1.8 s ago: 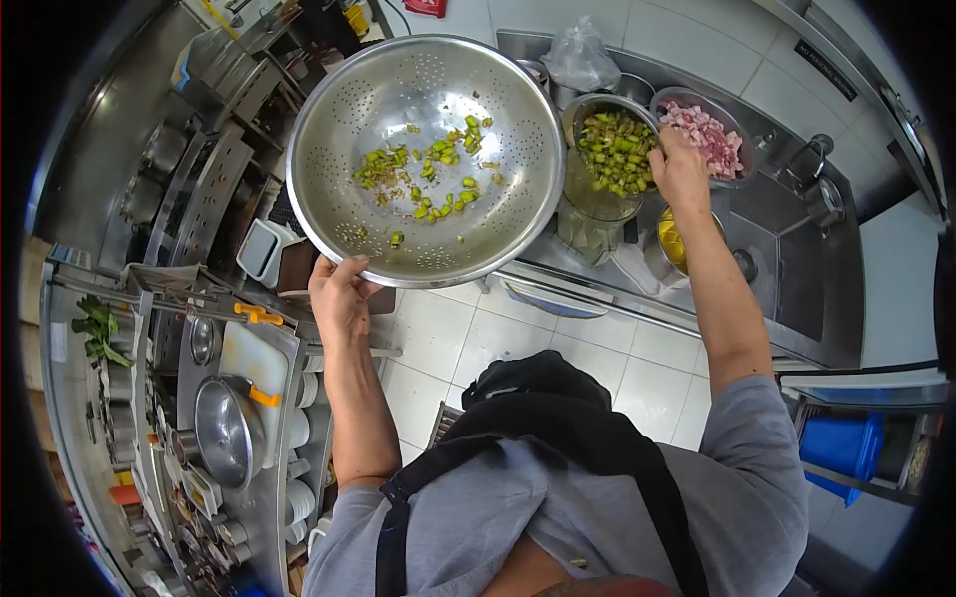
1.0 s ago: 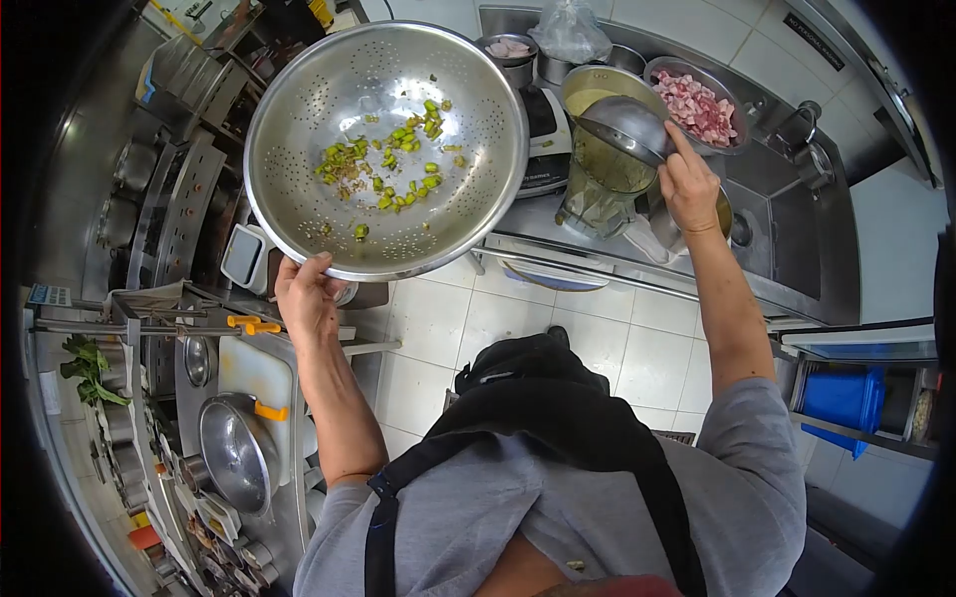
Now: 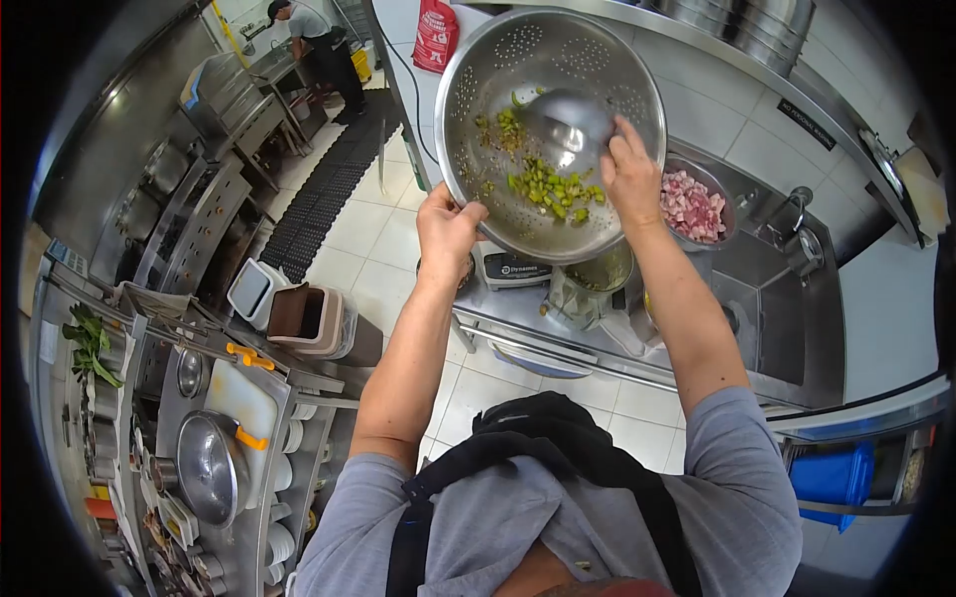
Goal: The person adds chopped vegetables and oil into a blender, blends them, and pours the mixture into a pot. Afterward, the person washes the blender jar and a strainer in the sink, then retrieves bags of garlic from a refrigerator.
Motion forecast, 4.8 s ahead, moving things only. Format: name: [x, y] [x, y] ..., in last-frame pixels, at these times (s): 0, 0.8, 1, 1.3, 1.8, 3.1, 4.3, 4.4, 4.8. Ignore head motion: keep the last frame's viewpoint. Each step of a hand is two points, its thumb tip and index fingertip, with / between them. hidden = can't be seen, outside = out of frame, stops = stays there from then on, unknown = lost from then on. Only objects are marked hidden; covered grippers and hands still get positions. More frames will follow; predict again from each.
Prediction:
large steel colander: [550, 134] [572, 132] [569, 136] [590, 140] [607, 146] [625, 146] [618, 143] [611, 144] [607, 141]
small steel bowl: [568, 127] [553, 152] [566, 170] [569, 183] [597, 180] [601, 202] [609, 217] [611, 232] [614, 236]
chopped green vegetables: [550, 184] [562, 199] [565, 209] [580, 224] [582, 217] [584, 230] [588, 274] stops
left hand: [483, 204]/[479, 187] [488, 202]/[487, 183] [485, 204]/[484, 186] [497, 199]/[497, 179] [510, 206]/[505, 203] [528, 206]/[526, 197] [529, 199]/[525, 194] [523, 198]/[519, 192] [520, 195]/[516, 189]
right hand: [609, 148]/[614, 143] [604, 164]/[610, 161] [617, 180]/[624, 179] [626, 188]/[632, 187] [646, 200]/[652, 200] [651, 223]/[655, 222] [652, 250]/[662, 248] [654, 258]/[664, 256] [656, 261]/[666, 264]

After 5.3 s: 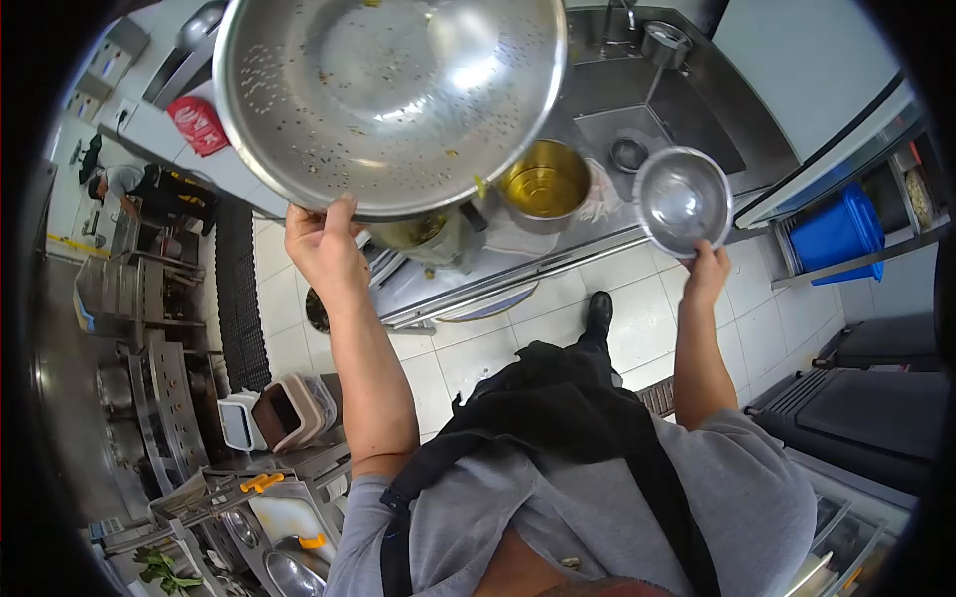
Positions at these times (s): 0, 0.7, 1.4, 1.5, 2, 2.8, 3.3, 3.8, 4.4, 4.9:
large steel colander: [391, 87] [641, 132] [616, 139] stops
small steel bowl: [683, 201] [755, 158] [695, 165] [674, 173] stops
clear blender jar: [420, 237] [420, 237] [420, 237] [420, 237] [420, 237] [445, 221] stops
handleless steel pot: [544, 185] [544, 185] [544, 185] [544, 185] [544, 185] [544, 185] [544, 185] [544, 185] [542, 168] [488, 120]
chopped green vegetables: [413, 230] [413, 230] [413, 230] [413, 230] [413, 230] [434, 237] stops
left hand: [347, 187]/[330, 177] [627, 145]/[627, 151] [642, 233]/[641, 224] [586, 272]/[585, 268] [399, 319]/[396, 313] [383, 264]/[377, 256] [361, 223]/[359, 215] [371, 200]/[373, 184] [388, 268]/[386, 263] [396, 248]/[388, 240]
right hand: [700, 236]/[696, 232] [770, 178]/[765, 178] [704, 158]/[706, 163] [710, 152]/[711, 155] [487, 263]/[476, 242] [490, 257]/[492, 258] [488, 262]/[488, 261] [480, 258]/[487, 255] [588, 164]/[594, 172] [531, 66]/[549, 65]

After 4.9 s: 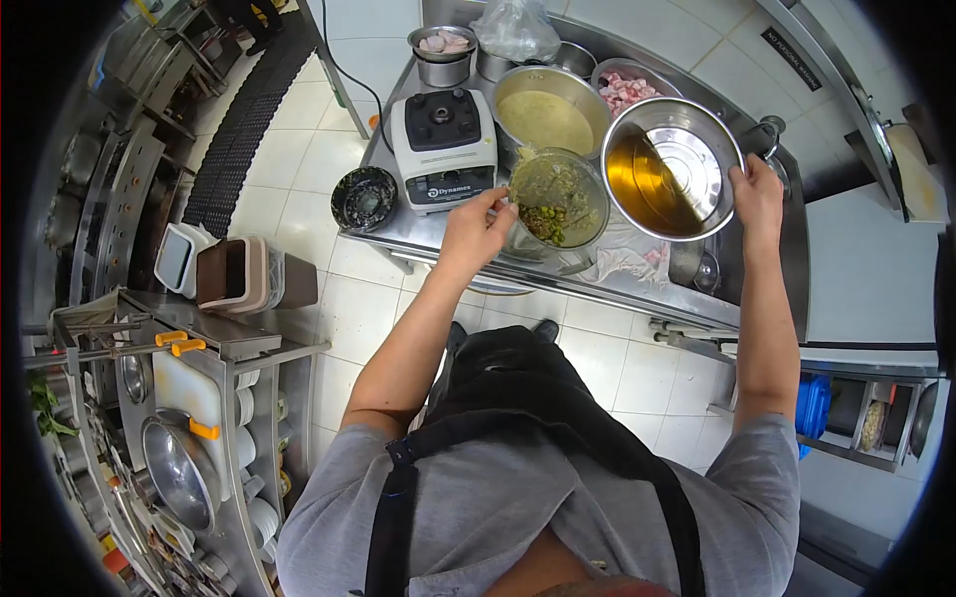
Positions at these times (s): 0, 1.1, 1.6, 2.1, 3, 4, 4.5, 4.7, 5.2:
clear blender jar: [554, 206] [554, 206] [554, 206] [554, 206] [558, 159] [442, 42] [447, 62] stops
handleless steel pot: [672, 169] [591, 129] [618, 137] [663, 218] [669, 209] stops
round black blender lid: [364, 199] [364, 199] [364, 199] [364, 199] [359, 201] [262, 250] [284, 16] outside outside
chopped green vegetables: [544, 222] [544, 222] [544, 222] [544, 222] [547, 164] hidden hidden hidden hidden
left hand: [512, 205]/[502, 189] [515, 205]/[507, 190] [515, 206]/[506, 192] [376, 340]/[361, 339] [340, 217]/[346, 216] [240, 255]/[264, 221] [217, 41]/outside outside [479, 5]/outside
right hand: [737, 164]/[745, 173] [656, 148]/[666, 150] [675, 182]/[685, 193] [683, 243]/[679, 247] [653, 189]/[621, 206] [525, 17]/[507, 55] [557, 93]/[531, 102] [554, 151]/[540, 158] [487, 191]/[504, 186]

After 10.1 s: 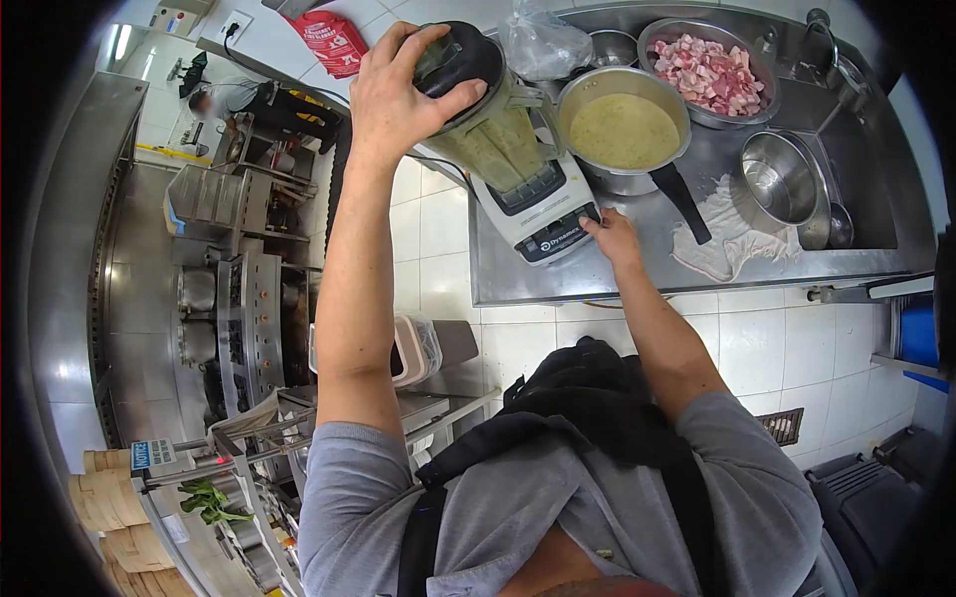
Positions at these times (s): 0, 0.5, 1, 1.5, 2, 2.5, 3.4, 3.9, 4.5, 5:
clear blender jar: [490, 133] [490, 133] [490, 133] [490, 133] [490, 133] [490, 133] [490, 133] [481, 122] [561, 30] [680, 122]
round black blender lid: [456, 66] [455, 66] [457, 66] [456, 66] [456, 65] [453, 68] [429, 71] [389, 57] [431, 282] [487, 269]
left hand: [474, 81]/[444, 29] [476, 84]/[448, 29] [472, 81]/[443, 29] [471, 81]/[443, 29] [475, 84]/[447, 29] [470, 80]/[438, 28] [484, 75]/[431, 33] [385, 46]/[347, 34] [386, 300]/[405, 267] [442, 263]/[472, 265]
right hand: [583, 215]/[603, 207] [581, 213]/[604, 208] [581, 213]/[605, 206] [582, 215]/[603, 206] [581, 216]/[604, 205] [582, 219]/[604, 208] [512, 69]/[530, 114] [517, 71]/[534, 112] outside/[655, 11] [675, 96]/[701, 87]

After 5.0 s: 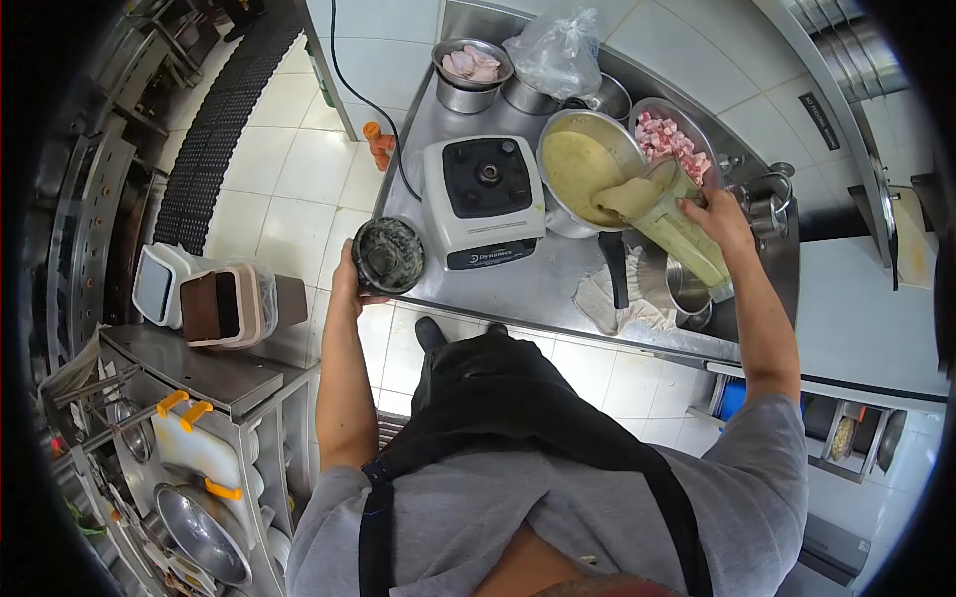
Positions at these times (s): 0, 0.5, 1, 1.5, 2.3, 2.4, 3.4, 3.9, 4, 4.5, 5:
clear blender jar: [672, 221] [683, 189] [686, 178] [689, 191] [675, 175] [676, 178] [687, 200] [677, 201] [678, 200] [681, 210] [677, 209]
left hand: [350, 237]/[377, 247] [333, 255]/[349, 262] [311, 279]/[326, 278] [354, 371]/[363, 384] [361, 387]/[366, 398] [360, 388]/[365, 400] [357, 375]/[351, 372] [354, 381]/[354, 388] [357, 374]/[357, 382] [355, 370]/[355, 380] [355, 385]/[353, 384]
right hand: [682, 201]/[699, 201] [667, 182]/[683, 177] [646, 183]/[659, 177] [645, 187]/[658, 180] [632, 180]/[642, 170] [631, 183]/[643, 172] [645, 181]/[657, 174] [641, 178]/[657, 174] [642, 176]/[656, 172] [647, 189]/[660, 181] [645, 180]/[659, 174]

